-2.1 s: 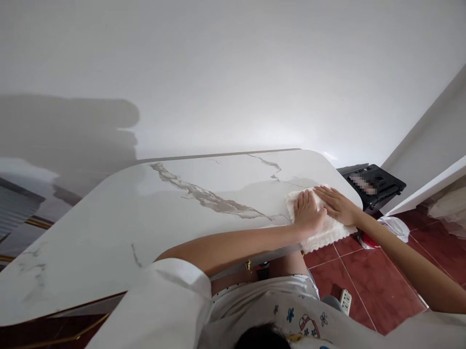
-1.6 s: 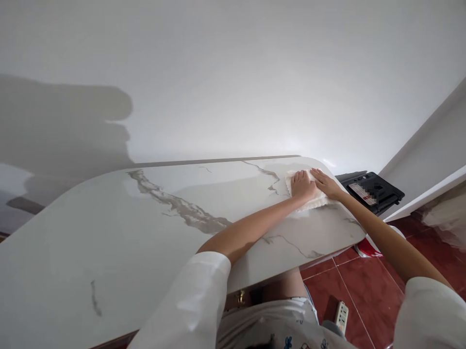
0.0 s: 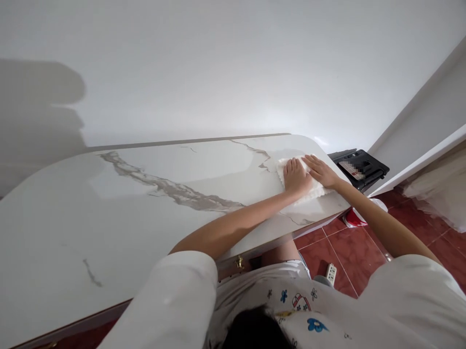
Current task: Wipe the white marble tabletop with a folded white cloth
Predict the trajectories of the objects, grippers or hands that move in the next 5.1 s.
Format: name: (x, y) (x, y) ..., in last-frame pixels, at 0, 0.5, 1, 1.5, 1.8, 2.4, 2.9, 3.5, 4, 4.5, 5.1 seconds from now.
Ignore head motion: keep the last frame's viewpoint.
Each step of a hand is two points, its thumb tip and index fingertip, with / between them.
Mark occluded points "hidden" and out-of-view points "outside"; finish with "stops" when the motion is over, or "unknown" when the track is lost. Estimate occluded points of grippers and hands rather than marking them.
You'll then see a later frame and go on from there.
folded white cloth: (301, 179) (326, 198) (315, 163) (296, 143) (295, 142) (321, 170) (308, 204) (101, 276) outside (74, 174) (85, 168)
left hand: (305, 172)/(298, 159) (336, 188)/(322, 175) (321, 155)/(315, 147) (301, 136)/(298, 133) (301, 136)/(298, 135) (326, 165)/(320, 155) (310, 199)/(306, 181) (88, 269)/(114, 225) outside/(2, 207) (52, 165)/(74, 152) (62, 159)/(82, 148)
right hand: (307, 170)/(300, 158) (332, 187)/(322, 174) (319, 156)/(312, 148) (300, 135)/(295, 132) (302, 136)/(297, 132) (327, 165)/(319, 157) (311, 198)/(306, 180) (88, 274)/(105, 231) outside (54, 166)/(68, 152) (66, 160)/(84, 147)

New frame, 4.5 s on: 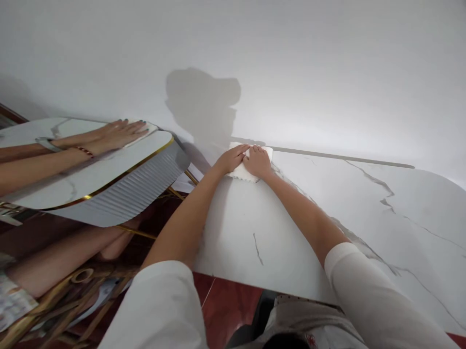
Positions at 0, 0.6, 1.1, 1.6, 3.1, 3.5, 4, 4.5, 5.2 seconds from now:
folded white cloth: (248, 162) (253, 159) (229, 200) (234, 242) (273, 159) (264, 185) (263, 239) (302, 200) (299, 160)
left hand: (244, 155)/(251, 147) (249, 152)/(255, 146) (226, 193)/(236, 177) (233, 233)/(241, 207) (272, 151)/(276, 146) (262, 179)/(268, 166) (263, 230)/(268, 205) (299, 195)/(303, 183) (297, 151)/(299, 153)
right hand: (246, 156)/(251, 148) (251, 153)/(257, 146) (226, 196)/(238, 179) (234, 240)/(243, 211) (275, 151)/(277, 147) (265, 180)/(271, 166) (265, 238)/(269, 209) (304, 198)/(303, 181) (302, 151)/(300, 155)

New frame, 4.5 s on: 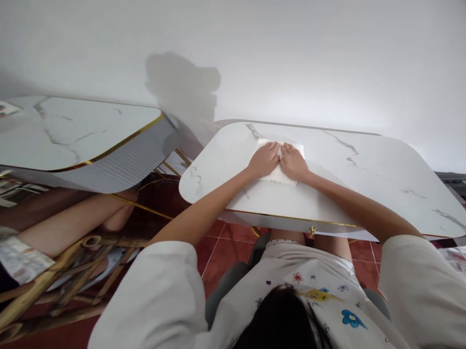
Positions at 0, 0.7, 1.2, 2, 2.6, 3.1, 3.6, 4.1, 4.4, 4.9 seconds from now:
folded white cloth: (280, 161) (280, 133) (280, 133) (280, 192) (305, 156) (302, 137) (302, 137) (298, 168) (305, 199) (328, 179)
left hand: (277, 155)/(281, 147) (278, 124)/(281, 127) (279, 127)/(283, 124) (278, 185)/(278, 169) (305, 151)/(307, 145) (301, 126)/(302, 131) (302, 131)/(304, 129) (299, 163)/(298, 151) (307, 193)/(306, 175) (332, 169)/(328, 158)
right hand: (281, 158)/(281, 146) (283, 123)/(281, 128) (284, 127)/(282, 124) (283, 187)/(281, 170) (310, 152)/(305, 142) (306, 127)/(303, 130) (307, 131)/(304, 125) (303, 164)/(300, 151) (310, 193)/(304, 175) (331, 172)/(327, 158)

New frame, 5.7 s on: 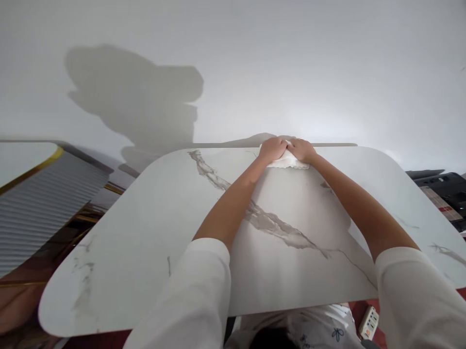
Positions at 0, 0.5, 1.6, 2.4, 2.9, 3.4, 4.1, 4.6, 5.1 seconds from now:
folded white cloth: (286, 155) (286, 161) (342, 242) (309, 156) (307, 155) (315, 189) (363, 247) (338, 171) (328, 153)
left hand: (283, 141)/(284, 149) (284, 153)/(288, 151) (343, 237)/(340, 208) (311, 149)/(311, 145) (309, 148)/(309, 146) (316, 183)/(314, 169) (369, 239)/(359, 209) (343, 163)/(340, 156) (330, 144)/(329, 147)
right hand: (287, 143)/(288, 148) (290, 156)/(288, 146) (346, 236)/(336, 206) (313, 150)/(309, 142) (311, 147)/(308, 141) (318, 184)/(317, 167) (370, 239)/(358, 207) (343, 162)/(337, 151) (333, 143)/(330, 147)

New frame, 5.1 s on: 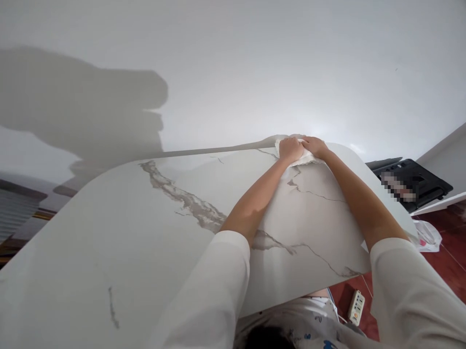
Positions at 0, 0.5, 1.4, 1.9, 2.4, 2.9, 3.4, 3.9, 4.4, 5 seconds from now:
folded white cloth: (298, 151) (299, 159) (339, 237) (321, 176) (302, 151) (307, 165) (326, 224) (350, 211) (322, 158) (318, 154)
left hand: (297, 142)/(298, 145) (303, 153)/(300, 146) (343, 230)/(335, 204) (328, 172)/(322, 159) (308, 143)/(305, 145) (312, 159)/(310, 152) (329, 217)/(324, 194) (360, 204)/(348, 184) (330, 152)/(325, 145) (325, 148)/(323, 145)
right hand: (301, 141)/(299, 145) (306, 152)/(301, 143) (344, 224)/(332, 200) (328, 168)/(322, 157) (310, 142)/(305, 144) (314, 156)/(309, 147) (333, 213)/(324, 191) (357, 198)/(346, 182) (329, 150)/(322, 143) (327, 147)/(321, 140)

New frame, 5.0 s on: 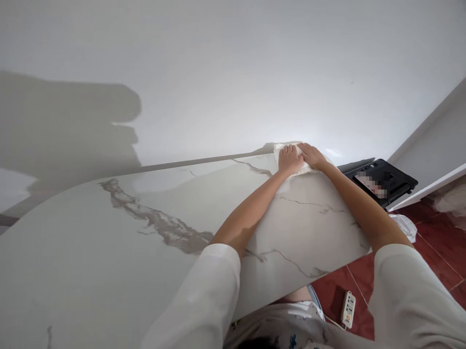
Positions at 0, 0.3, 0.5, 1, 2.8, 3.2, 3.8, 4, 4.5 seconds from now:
folded white cloth: (294, 160) (300, 182) (308, 218) (338, 202) (201, 227) (195, 233) (111, 205) (103, 196) (40, 242)
left hand: (299, 154)/(297, 151) (303, 176)/(300, 165) (312, 206)/(307, 188) (344, 193)/(334, 178) (192, 223)/(205, 199) (188, 212)/(188, 190) (95, 186)/(114, 175) (83, 180)/(104, 169) (4, 232)/(44, 206)
right hand: (301, 153)/(297, 146) (306, 173)/(300, 162) (314, 202)/(306, 185) (343, 190)/(334, 178) unknown

